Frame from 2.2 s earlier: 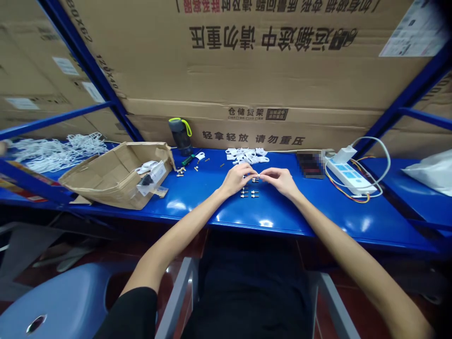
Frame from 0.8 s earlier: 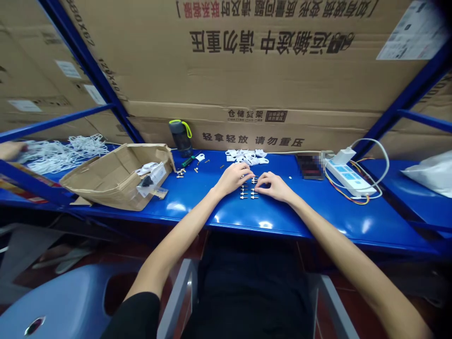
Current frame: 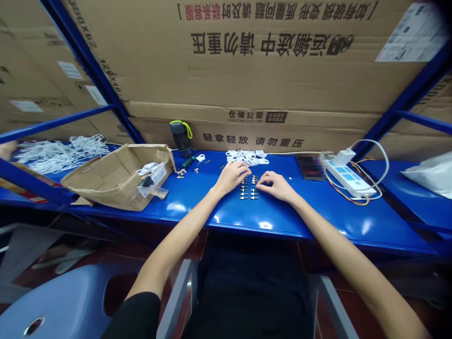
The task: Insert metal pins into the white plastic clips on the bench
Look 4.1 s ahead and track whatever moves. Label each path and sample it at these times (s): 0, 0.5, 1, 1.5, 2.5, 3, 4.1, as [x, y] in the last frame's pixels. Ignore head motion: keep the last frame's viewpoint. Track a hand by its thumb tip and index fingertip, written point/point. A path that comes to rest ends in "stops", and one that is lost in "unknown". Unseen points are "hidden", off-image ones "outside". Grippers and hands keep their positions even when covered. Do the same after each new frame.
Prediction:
thin metal pin: [222, 167] [222, 167] [222, 167] [222, 167] [221, 168] [221, 167] [247, 175]
tiny white plastic collar: [290, 178] [290, 178] [290, 178] [290, 178] [289, 178] [288, 177] [260, 178]
left hand: [250, 173]/[250, 174] [231, 164]/[231, 163] [220, 165]/[223, 162] [218, 165]/[217, 164] [222, 168]/[221, 168] [221, 167]/[221, 168] [244, 174]/[245, 175]
right hand: [256, 186]/[256, 187] [285, 170]/[283, 172] [311, 172]/[307, 165] [312, 172]/[308, 165] [293, 178]/[288, 176] [290, 176]/[287, 177] [259, 179]/[259, 180]

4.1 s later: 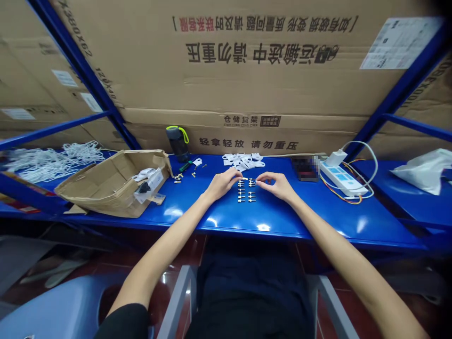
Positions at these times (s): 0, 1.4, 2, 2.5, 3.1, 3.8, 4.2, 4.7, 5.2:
thin metal pin: [244, 178] [248, 182] [250, 184] [249, 181] [248, 178] [254, 178] stops
left hand: [240, 178]/[242, 179] [247, 183]/[246, 179] [245, 185]/[249, 184] [245, 183]/[249, 181] [243, 180]/[246, 177] [251, 180]/[254, 178] stops

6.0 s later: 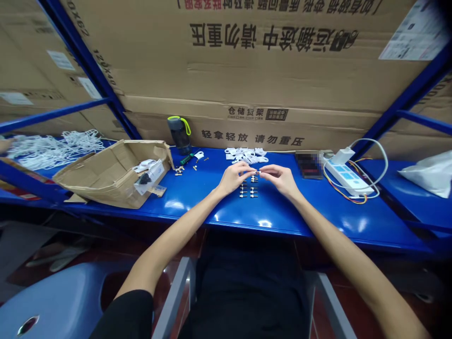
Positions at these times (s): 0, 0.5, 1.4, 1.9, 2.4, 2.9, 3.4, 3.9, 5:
thin metal pin: [257, 171] [257, 172] [257, 172] [256, 175] [256, 176] [255, 177] [255, 181] [254, 184] [254, 186]
tiny white plastic collar: [259, 172] [259, 172] [258, 173] [258, 175] [258, 176] [256, 177] [254, 181] [253, 184] [252, 186]
left hand: [256, 173]/[257, 172] [256, 172]/[255, 172] [256, 173]/[255, 173] [256, 175]/[255, 176] [255, 176]/[254, 176] [255, 178]/[253, 178] [254, 175]/[252, 176] [254, 175]/[251, 177] [244, 182]/[243, 182]
right hand: [259, 175]/[259, 171] [259, 173]/[260, 174] [259, 173]/[260, 175] [258, 175]/[257, 178] [258, 175]/[257, 178] [258, 177]/[258, 180] [256, 180]/[256, 183] [256, 183]/[256, 186] [259, 181]/[256, 181]

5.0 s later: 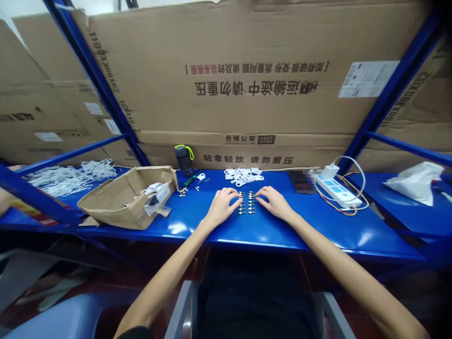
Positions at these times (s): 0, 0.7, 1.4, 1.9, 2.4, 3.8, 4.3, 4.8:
left hand: [242, 200]/[242, 199] [232, 219]/[229, 206] [231, 219]/[229, 207] [231, 216]/[230, 206] [229, 212]/[230, 206] [228, 212]/[230, 205] [229, 212]/[231, 203] [230, 202]/[233, 196]
right hand: [256, 198]/[254, 198] [260, 218]/[261, 205] [260, 218]/[261, 205] [261, 218]/[262, 205] [261, 218]/[261, 206] [261, 218]/[261, 206] [261, 219]/[259, 205] [262, 201]/[258, 194]

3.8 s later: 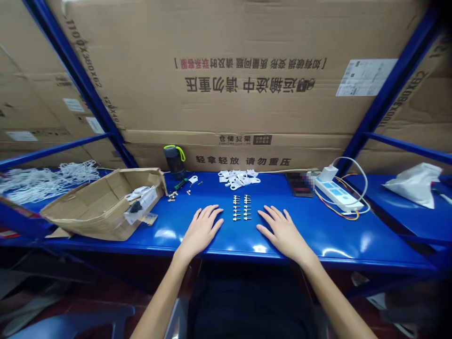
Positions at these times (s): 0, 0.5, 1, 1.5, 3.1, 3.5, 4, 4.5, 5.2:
left hand: [222, 219]/[224, 211] [223, 219]/[225, 209] [223, 207]/[227, 201] [226, 196]/[227, 193] [219, 185]/[217, 189] [229, 182]/[226, 190] [247, 194]/[246, 194] [245, 191]/[246, 192] [242, 189]/[242, 191]
right hand: [257, 225]/[257, 212] [257, 226]/[255, 210] [258, 206]/[254, 198] [256, 194]/[253, 192] [263, 179]/[263, 187] [250, 189]/[249, 191] [250, 193]/[249, 195] [247, 192]/[248, 191] [248, 191]/[247, 192]

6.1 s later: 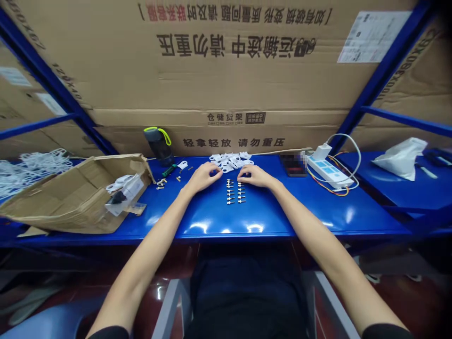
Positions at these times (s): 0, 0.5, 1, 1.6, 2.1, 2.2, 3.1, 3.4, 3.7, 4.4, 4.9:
left hand: [223, 172]/[221, 175] [236, 176]/[238, 178] [239, 166]/[237, 172] unknown
right hand: [238, 180]/[237, 181] [239, 178]/[239, 178] [237, 170]/[234, 171] [237, 171]/[235, 170] [248, 174]/[248, 175] [250, 174]/[250, 175] [233, 178]/[233, 179] [234, 175]/[233, 176] [233, 173]/[233, 174] [248, 175]/[246, 174] [242, 173]/[239, 174]

